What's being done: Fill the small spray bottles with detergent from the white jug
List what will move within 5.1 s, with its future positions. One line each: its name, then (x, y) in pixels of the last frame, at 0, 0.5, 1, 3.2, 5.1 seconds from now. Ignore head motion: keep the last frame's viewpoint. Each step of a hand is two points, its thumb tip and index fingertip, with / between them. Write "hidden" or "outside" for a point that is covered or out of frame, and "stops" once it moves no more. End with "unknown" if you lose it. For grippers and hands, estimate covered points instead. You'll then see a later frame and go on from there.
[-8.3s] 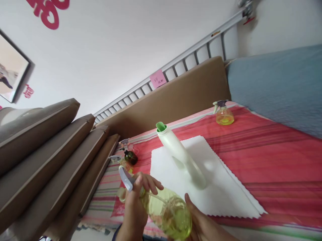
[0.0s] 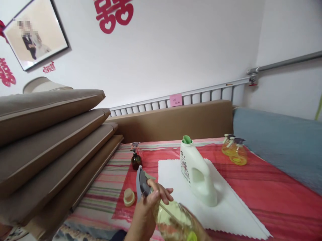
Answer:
white detergent jug: (198, 174) (198, 174) (198, 174) (197, 173) (218, 192)
yellow translucent spray bottle: (176, 223) (179, 226) (180, 227) (174, 200) (177, 204)
gray trigger spray head: (142, 183) (146, 183) (145, 185) (164, 194) (171, 192)
left hand: (158, 189)/(158, 196) (162, 189)/(165, 199) (159, 182)/(161, 197) (175, 198)/(170, 192) (177, 200)/(173, 191)

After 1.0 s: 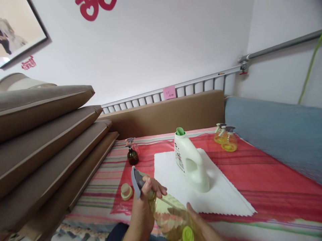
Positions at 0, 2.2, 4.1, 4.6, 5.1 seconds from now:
white detergent jug: (191, 163) (190, 164) (210, 180) (210, 178) (210, 176)
yellow translucent spray bottle: (173, 218) (170, 190) (173, 194) stops
gray trigger spray head: (137, 181) (160, 186) (167, 184) stops
left hand: (151, 177)/(153, 191) (170, 189)/(166, 183) (172, 190)/(169, 182) (173, 191)/(170, 184) (173, 192)/(171, 188)
right hand: (189, 208)/(169, 198) (196, 162)/(199, 166) (202, 175)/(214, 177) (202, 173)/(210, 174) (202, 174)/(209, 172)

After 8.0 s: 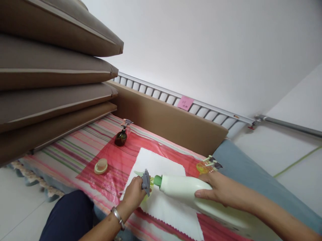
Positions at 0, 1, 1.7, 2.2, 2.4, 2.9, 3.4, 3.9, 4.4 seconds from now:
white detergent jug: (203, 199) (204, 200) (204, 200) (196, 210) (191, 195) (169, 163) stops
gray trigger spray head: (146, 181) (146, 182) (146, 181) (144, 181) (143, 181) (142, 182) (142, 181) (142, 182) (133, 165)
left hand: (148, 189)/(147, 186) (148, 189)/(147, 184) (148, 189)/(147, 185) (148, 187)/(148, 177) (147, 188)/(147, 175) (146, 189)/(147, 177) (147, 187)/(147, 175) (145, 188)/(148, 176) (145, 171)/(141, 162)
right hand: (197, 193)/(201, 195) (198, 193)/(203, 195) (197, 193)/(203, 194) (199, 194)/(205, 202) (199, 180)/(203, 189) (176, 161)/(175, 167) (174, 170)/(177, 169) (138, 194)/(149, 179) (139, 197)/(150, 178)

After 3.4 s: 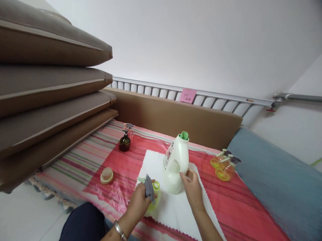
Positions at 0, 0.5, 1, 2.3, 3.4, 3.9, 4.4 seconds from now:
yellow translucent spray bottle: (154, 197) (155, 196) (152, 195) (158, 224) outside (142, 229) (140, 229)
gray trigger spray head: (149, 187) (149, 188) (134, 173) (143, 184) (143, 182) (119, 169) (112, 166)
left hand: (154, 194)/(154, 180) (153, 195)/(155, 181) (147, 179)/(144, 168) (163, 197)/(166, 194) (166, 200)/(164, 208) (144, 178)/(140, 190) (133, 175)/(130, 185)
right hand: (182, 172)/(186, 170) (146, 202)/(157, 183) (147, 206)/(157, 183) outside/(157, 192) outside/(154, 206) outside/(148, 194) (172, 231)/(133, 204)

